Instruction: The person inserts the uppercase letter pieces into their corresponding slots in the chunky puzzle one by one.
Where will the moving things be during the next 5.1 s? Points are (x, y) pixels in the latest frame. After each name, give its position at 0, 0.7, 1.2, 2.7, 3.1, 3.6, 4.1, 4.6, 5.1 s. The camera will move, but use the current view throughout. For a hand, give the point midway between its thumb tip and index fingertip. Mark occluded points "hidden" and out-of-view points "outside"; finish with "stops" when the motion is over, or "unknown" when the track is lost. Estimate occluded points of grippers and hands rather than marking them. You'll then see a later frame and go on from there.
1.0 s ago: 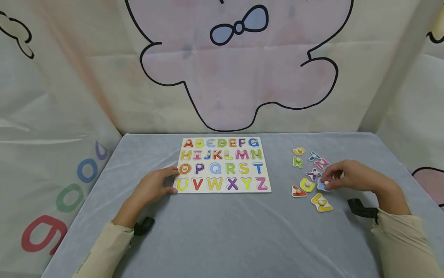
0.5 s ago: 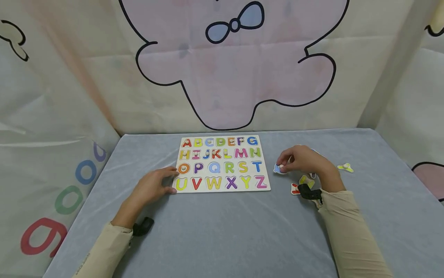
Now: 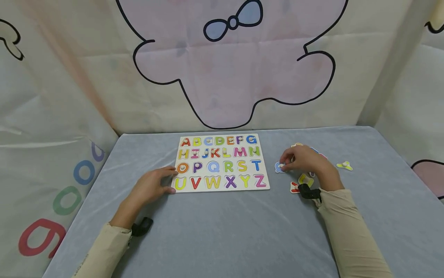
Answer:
light blue letter Q piece: (280, 167) (280, 165) (279, 165) (213, 167) stops
right hand: (285, 169) (285, 168) (285, 167) (214, 168) (216, 167) (270, 151) (300, 156) stops

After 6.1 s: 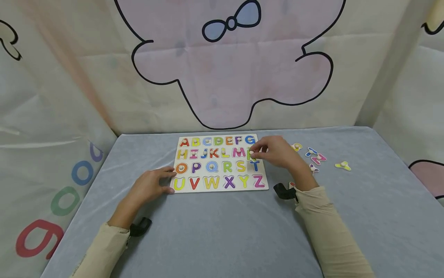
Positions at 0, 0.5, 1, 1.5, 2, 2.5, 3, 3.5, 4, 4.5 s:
green letter R piece: (252, 154) (228, 164) stops
yellow letter S piece: (297, 147) (297, 147) (297, 147) (297, 147) (297, 147) (297, 147) (295, 147) (294, 149) (293, 153) (291, 156)
right hand: (254, 156) (231, 162) (229, 166) (231, 162) (263, 143) (316, 145) (300, 146) (300, 148) (299, 152) (296, 157)

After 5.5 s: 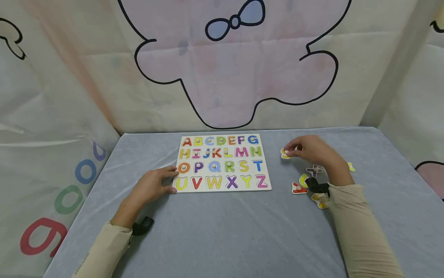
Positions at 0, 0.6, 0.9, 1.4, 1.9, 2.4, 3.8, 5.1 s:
yellow letter S piece: (286, 154) (251, 162) (244, 166) stops
blue letter T piece: (314, 153) (314, 153) (314, 153) (314, 153) (314, 153) (314, 153) (302, 154) (258, 164)
right hand: (289, 154) (255, 162) (246, 166) (254, 160) (306, 143) (319, 152) (306, 155) (263, 166)

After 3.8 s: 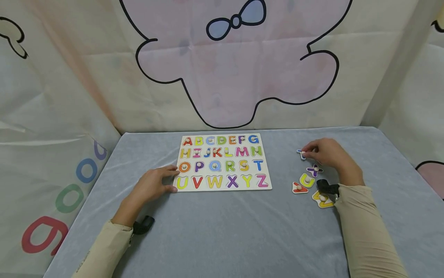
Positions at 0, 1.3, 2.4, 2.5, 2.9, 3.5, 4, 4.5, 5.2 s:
blue letter T piece: (302, 154) (258, 164) stops
yellow letter U piece: (307, 180) (307, 180) (307, 180) (307, 180) (307, 181) (295, 171) stops
right hand: (307, 155) (263, 165) (310, 157) (310, 167) (312, 184) (300, 173) stops

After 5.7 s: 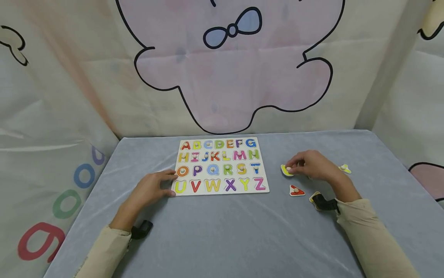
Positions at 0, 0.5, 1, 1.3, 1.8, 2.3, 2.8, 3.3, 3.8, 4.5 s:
yellow letter U piece: (287, 170) (257, 162) (212, 169) (187, 175) (181, 186) stops
red letter V piece: (296, 191) (296, 191) (296, 191) (296, 191) (296, 191) (296, 191) (296, 191) (296, 191) (296, 191) (288, 174)
right hand: (291, 172) (261, 164) (213, 170) (190, 176) (182, 186) (180, 188) (184, 180) (239, 164) (296, 189) (295, 178)

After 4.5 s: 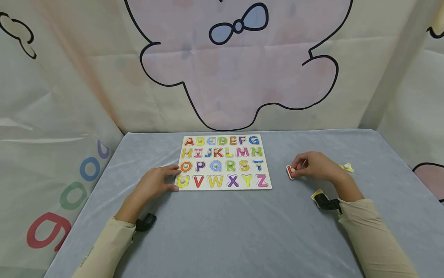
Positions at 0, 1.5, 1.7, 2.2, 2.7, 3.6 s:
red letter V piece: (291, 172) (286, 170) (283, 168) (253, 163) (210, 172) (199, 181)
right hand: (297, 176) (291, 170) (287, 168) (256, 163) (212, 172) (199, 175)

